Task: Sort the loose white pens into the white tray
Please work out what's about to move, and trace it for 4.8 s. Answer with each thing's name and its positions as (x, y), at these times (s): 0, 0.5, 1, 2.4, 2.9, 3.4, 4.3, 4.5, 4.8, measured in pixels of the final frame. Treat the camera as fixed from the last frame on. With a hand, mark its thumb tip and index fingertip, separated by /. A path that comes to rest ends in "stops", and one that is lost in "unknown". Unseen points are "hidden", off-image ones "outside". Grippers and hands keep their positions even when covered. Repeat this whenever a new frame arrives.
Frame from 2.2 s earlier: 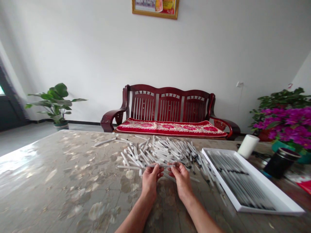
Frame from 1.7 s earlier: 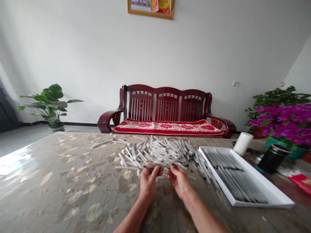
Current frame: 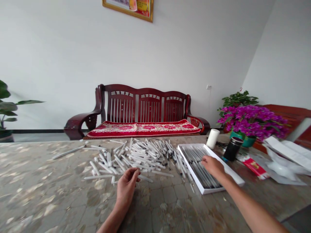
white pen: (163, 173) (158, 173) (146, 183) (130, 171) (131, 171) (133, 170) (129, 171) stops
left hand: (141, 170)/(139, 170) (150, 177)/(148, 187) (147, 172)/(153, 188) (138, 170)/(137, 171) (138, 170)/(136, 170) (137, 170)/(136, 170) (137, 169)/(136, 169) stops
right hand: (201, 162)/(200, 164) (168, 175)/(164, 176) (152, 176)/(150, 182) (164, 156)/(165, 157) (159, 160)/(161, 161) (155, 176)/(153, 169) (174, 173)/(170, 175) (176, 175)/(172, 176) (170, 171)/(168, 172)

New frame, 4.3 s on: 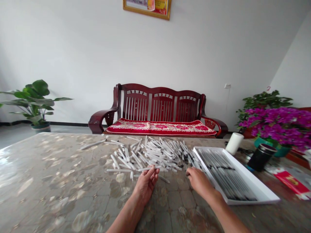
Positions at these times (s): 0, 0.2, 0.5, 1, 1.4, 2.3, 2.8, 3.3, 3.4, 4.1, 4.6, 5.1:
white pen: (149, 169) (150, 168) (148, 168) (146, 171) (155, 168) (160, 165) (160, 166) (160, 167) (160, 167) (164, 168) stops
left hand: (154, 167)/(153, 167) (154, 167)/(153, 167) (153, 166)/(151, 167) (153, 168)/(150, 168) (159, 165)/(156, 166) (161, 162)/(159, 163) (163, 162)/(160, 163) (163, 162)/(160, 163) (163, 162)/(160, 164) (166, 164)/(163, 165) stops
right hand: (191, 176)/(187, 177) (193, 178)/(188, 179) (187, 174)/(184, 175) (167, 168)/(166, 166) (169, 167)/(168, 165) (169, 163)/(168, 161) (170, 164)/(168, 162) (169, 164)/(167, 162) (169, 164)/(167, 163) (172, 163)/(169, 170) stops

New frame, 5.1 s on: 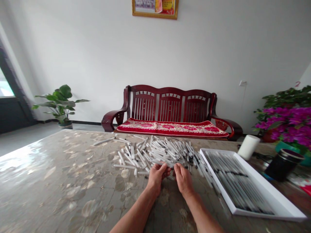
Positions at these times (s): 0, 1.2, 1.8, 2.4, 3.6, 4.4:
white pen: (167, 168) (171, 172) (171, 174) (170, 171) (167, 164) (168, 163)
left hand: (168, 163)/(166, 166) (172, 166)/(174, 177) (169, 165)/(169, 167) (167, 163)/(166, 165) (165, 161)/(162, 164) (166, 163)/(163, 163)
right hand: (174, 164)/(173, 171) (178, 164)/(179, 175) (195, 169)/(196, 162) (201, 168)/(194, 161) (179, 165)/(177, 164) (179, 163)/(178, 164)

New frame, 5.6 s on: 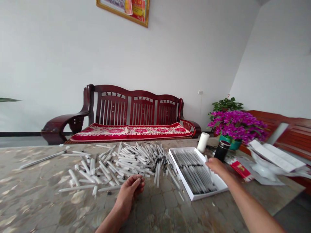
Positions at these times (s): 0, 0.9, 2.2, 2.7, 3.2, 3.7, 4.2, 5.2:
white pen: (174, 179) (174, 179) (135, 184) (134, 183) (138, 185) (134, 174) (135, 176) (138, 173)
left hand: (144, 178)/(141, 178) (139, 176)/(137, 176) (136, 173)/(135, 177) (130, 175)/(130, 176) (139, 174)/(139, 178) (130, 174)/(130, 174) (135, 172)/(132, 176) (136, 172)/(134, 174)
right hand: (205, 163)/(206, 166) (177, 169)/(176, 170) (183, 181)/(176, 178) (162, 180)/(156, 180) (154, 181)/(146, 181) (158, 168)/(155, 168) (157, 170)/(154, 172) (149, 170)/(149, 169)

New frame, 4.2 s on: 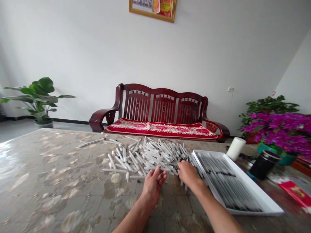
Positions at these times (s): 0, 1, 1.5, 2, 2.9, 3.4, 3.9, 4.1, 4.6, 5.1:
white pen: (159, 170) (162, 168) (162, 169) (164, 168) (165, 169) stops
left hand: (160, 167)/(158, 170) (161, 167)/(159, 168) (162, 167)/(159, 168) (163, 167)/(160, 168) (166, 167)/(162, 169) stops
right hand: (181, 169)/(178, 170) (175, 168)/(174, 167) (173, 169)/(173, 168) (173, 169)/(172, 170) (175, 170)/(173, 173) (175, 170)/(174, 176) (175, 169)/(175, 177) (176, 170)/(173, 174) (175, 170)/(173, 174) (174, 170)/(173, 177)

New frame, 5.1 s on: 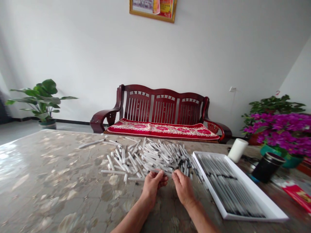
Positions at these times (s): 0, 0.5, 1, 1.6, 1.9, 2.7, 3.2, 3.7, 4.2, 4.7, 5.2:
white pen: (165, 173) (164, 175) (161, 174) (173, 174) (173, 173) (173, 173) (195, 162) (203, 161) hidden hidden hidden
white pen: hidden hidden hidden hidden hidden hidden hidden hidden (173, 166) (164, 174) (161, 175)
left hand: (165, 170)/(162, 173) (163, 169)/(161, 172) (161, 168)/(163, 173) (167, 182)/(172, 179) (167, 182)/(172, 179) (164, 180)/(169, 178) (166, 179)/(168, 176) (166, 183)/(170, 182) (164, 182)/(169, 180) (165, 172)/(167, 175) (163, 169)/(163, 178)
right hand: (173, 172)/(171, 180) (180, 170)/(178, 176) (192, 179)/(190, 176) (180, 167)/(178, 168) (181, 167)/(178, 169) (175, 169)/(172, 171) (196, 152)/(193, 155) (203, 156)/(204, 160) (177, 166)/(174, 165) (170, 177)/(167, 177) (176, 162)/(175, 161)

